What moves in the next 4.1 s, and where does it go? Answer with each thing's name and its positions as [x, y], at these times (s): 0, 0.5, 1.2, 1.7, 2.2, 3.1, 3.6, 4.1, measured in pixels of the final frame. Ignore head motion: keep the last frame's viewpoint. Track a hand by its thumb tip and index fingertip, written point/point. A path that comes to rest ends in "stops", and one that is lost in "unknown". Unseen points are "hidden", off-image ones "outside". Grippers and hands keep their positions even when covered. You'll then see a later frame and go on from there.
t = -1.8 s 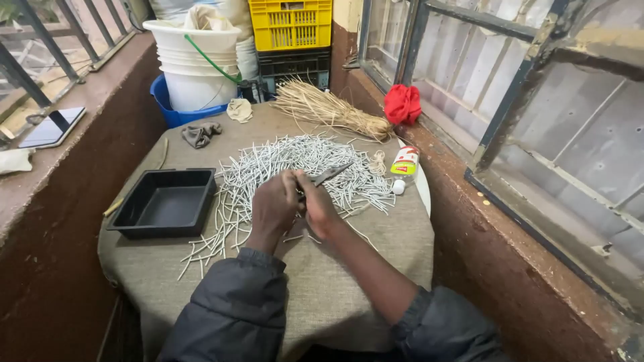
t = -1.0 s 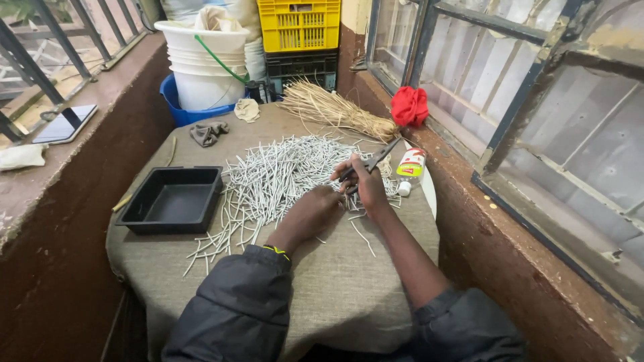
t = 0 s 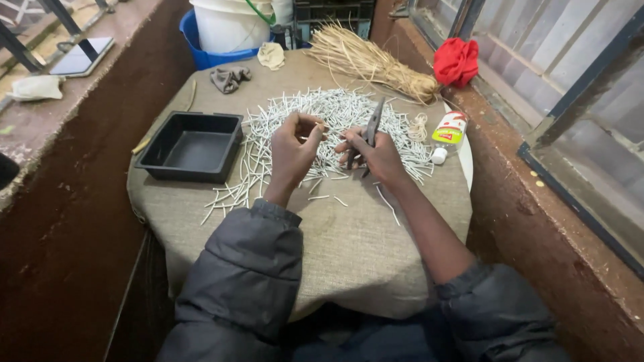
needle-nose pliers: [369, 132] [374, 130] [418, 121] [417, 120] [392, 128] [384, 130] stops
left hand: [322, 127]/[318, 123] [275, 130]/[279, 119] [378, 194]/[390, 184] [374, 198]/[375, 190] [266, 174]/[267, 171] [276, 162]/[279, 153] [282, 156]/[282, 153] [302, 131]/[290, 133]
right hand: [344, 134]/[341, 137] [358, 129]/[349, 136] [405, 113]/[389, 121] [404, 113]/[389, 122] [378, 123]/[369, 133] [372, 129]/[363, 142] [367, 133]/[360, 144] [368, 128]/[358, 143]

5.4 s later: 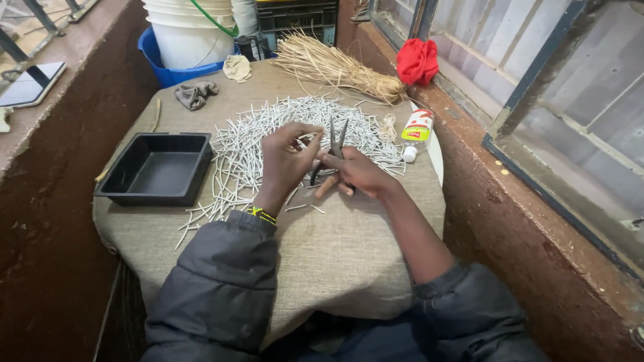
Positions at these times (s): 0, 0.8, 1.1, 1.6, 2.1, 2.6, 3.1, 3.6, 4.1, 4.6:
needle-nose pliers: [335, 151] [335, 151] [335, 151] [332, 151] [334, 151] [326, 149] [328, 152] [322, 148] [324, 150] [329, 148]
white wire piece: [307, 140] [311, 150] [318, 153] [316, 148] [313, 151] [306, 157] [308, 156] hidden hidden hidden
left hand: [321, 137]/[322, 130] [316, 143]/[311, 140] [327, 148]/[326, 144] [328, 144]/[327, 144] [320, 154]/[321, 145] [306, 149]/[311, 144] [307, 145]/[312, 144] [304, 143]/[307, 144] [306, 146]/[310, 147] [313, 147]/[314, 146]
right hand: [318, 156]/[310, 164] [317, 156]/[311, 167] [321, 154]/[315, 169] [319, 156]/[317, 175] [313, 168]/[330, 181] [303, 166]/[312, 169] [310, 159]/[316, 172] [306, 162]/[311, 173] [311, 159]/[317, 174] [317, 162]/[317, 173]

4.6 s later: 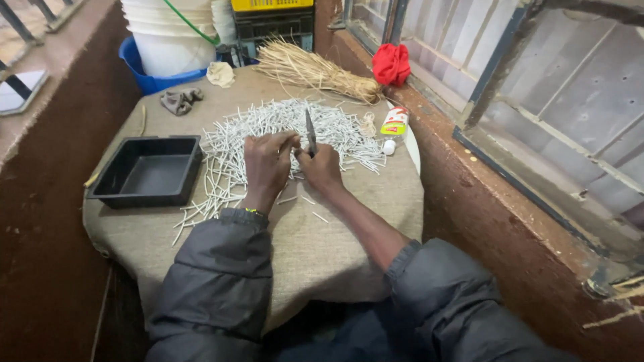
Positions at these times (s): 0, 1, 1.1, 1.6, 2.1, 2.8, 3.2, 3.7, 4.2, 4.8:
needle-nose pliers: [312, 140] [305, 139] [303, 142] [343, 127] [347, 139] [338, 141] [340, 138] [322, 153] [320, 136] [316, 136]
curved white wire piece: hidden hidden hidden hidden hidden hidden hidden [296, 103] [301, 119] [308, 144]
left hand: [297, 138]/[298, 137] [289, 131]/[290, 133] [285, 134]/[287, 140] [217, 189]/[217, 192] [255, 126]/[245, 130] [250, 127]/[252, 127] [234, 78]/[229, 79] [269, 94]/[265, 92] [293, 111]/[289, 110] [301, 143]/[305, 142]
right hand: [301, 153]/[302, 164] [293, 146]/[293, 165] [292, 143]/[291, 163] [333, 119]/[318, 134] [337, 138]/[328, 155] [330, 146]/[324, 164] [328, 142]/[318, 158] [304, 155]/[299, 175] [313, 138]/[314, 150] [302, 151]/[308, 163]

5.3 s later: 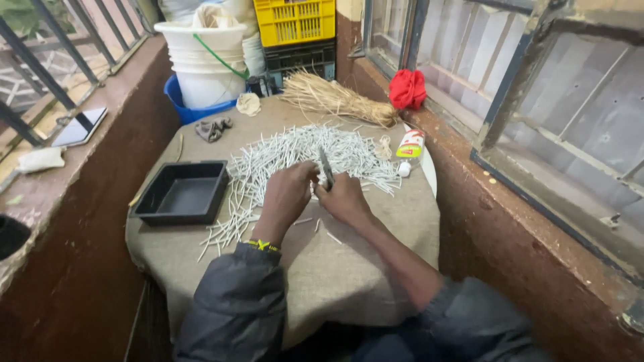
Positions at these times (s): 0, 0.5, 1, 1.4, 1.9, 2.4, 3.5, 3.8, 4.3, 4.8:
needle-nose pliers: [327, 172] [324, 173] [322, 171] [322, 174] [318, 175] [311, 179] [312, 190] [322, 192] [334, 179] [340, 178]
left hand: [308, 175]/[316, 174] [309, 176]/[313, 179] [314, 182]/[313, 180] [313, 181]/[314, 185] [308, 177]/[310, 183] [294, 176]/[302, 187] [324, 149]/[332, 153] [284, 153]/[285, 159] [286, 155]/[283, 154] [294, 132]/[293, 125]
right hand: [320, 183]/[328, 199] [310, 193]/[318, 197] [320, 186]/[326, 190] [314, 196]/[317, 195] [305, 190]/[313, 199] [307, 186]/[305, 200] [304, 193]/[303, 207] [310, 187]/[303, 199] [320, 178]/[311, 190] [325, 177]/[317, 191]

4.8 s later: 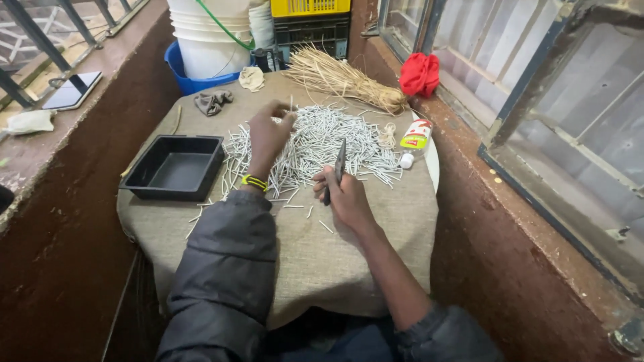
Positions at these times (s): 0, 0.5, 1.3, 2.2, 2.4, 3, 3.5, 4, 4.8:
needle-nose pliers: [338, 170] [341, 174] [334, 160] [328, 157] [331, 157] [325, 158] [327, 159] [329, 156] [324, 162]
white wire piece: [292, 107] [303, 109] [306, 151] [315, 164] [317, 164] [308, 172] hidden hidden hidden
left hand: [294, 116]/[294, 109] [302, 97]/[294, 101] [311, 151]/[299, 153] [304, 155]/[309, 157] [309, 157]/[312, 155] [300, 157]/[311, 157] [307, 157]/[313, 160] [309, 154]/[316, 155] [238, 173]/[238, 177]
right hand: [323, 168]/[313, 181] [326, 170]/[321, 186] [318, 165]/[320, 180] [312, 168]/[318, 183] [319, 166]/[323, 181] [299, 177]/[310, 190] [311, 177]/[317, 183] [318, 155]/[323, 177] [316, 170]/[310, 177]

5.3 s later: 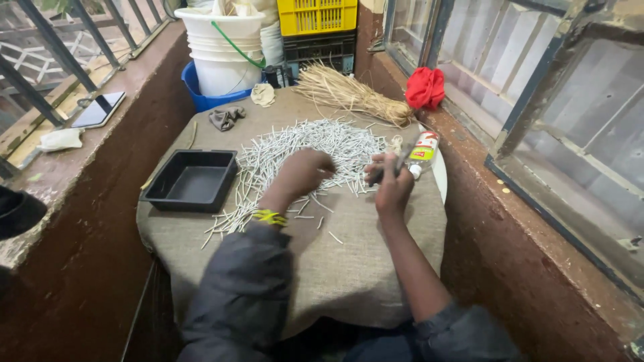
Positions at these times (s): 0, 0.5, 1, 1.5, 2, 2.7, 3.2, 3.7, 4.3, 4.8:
needle-nose pliers: [399, 163] [400, 165] [397, 165] [389, 165] [376, 166] [362, 174] [342, 169] [337, 172] [334, 169] [329, 172]
white wire piece: hidden hidden hidden hidden [290, 129] [322, 145] [323, 161] [320, 172] [328, 176] [322, 178]
left hand: [333, 173]/[336, 169] [356, 187]/[361, 182] [361, 182]/[361, 182] [283, 175]/[276, 177] [295, 134]/[292, 132] [341, 142]/[329, 140] [343, 160]/[335, 155] [332, 172]/[328, 165] [323, 168]/[325, 178] [320, 172]/[323, 178]
right hand: [391, 154]/[374, 158] [391, 157]/[373, 165] [389, 159]/[371, 167] [380, 159]/[365, 168] [366, 163]/[352, 175] [353, 181]/[355, 202] [328, 187]/[338, 203] [327, 183]/[331, 196] [327, 185]/[330, 196] [328, 184]/[332, 191]

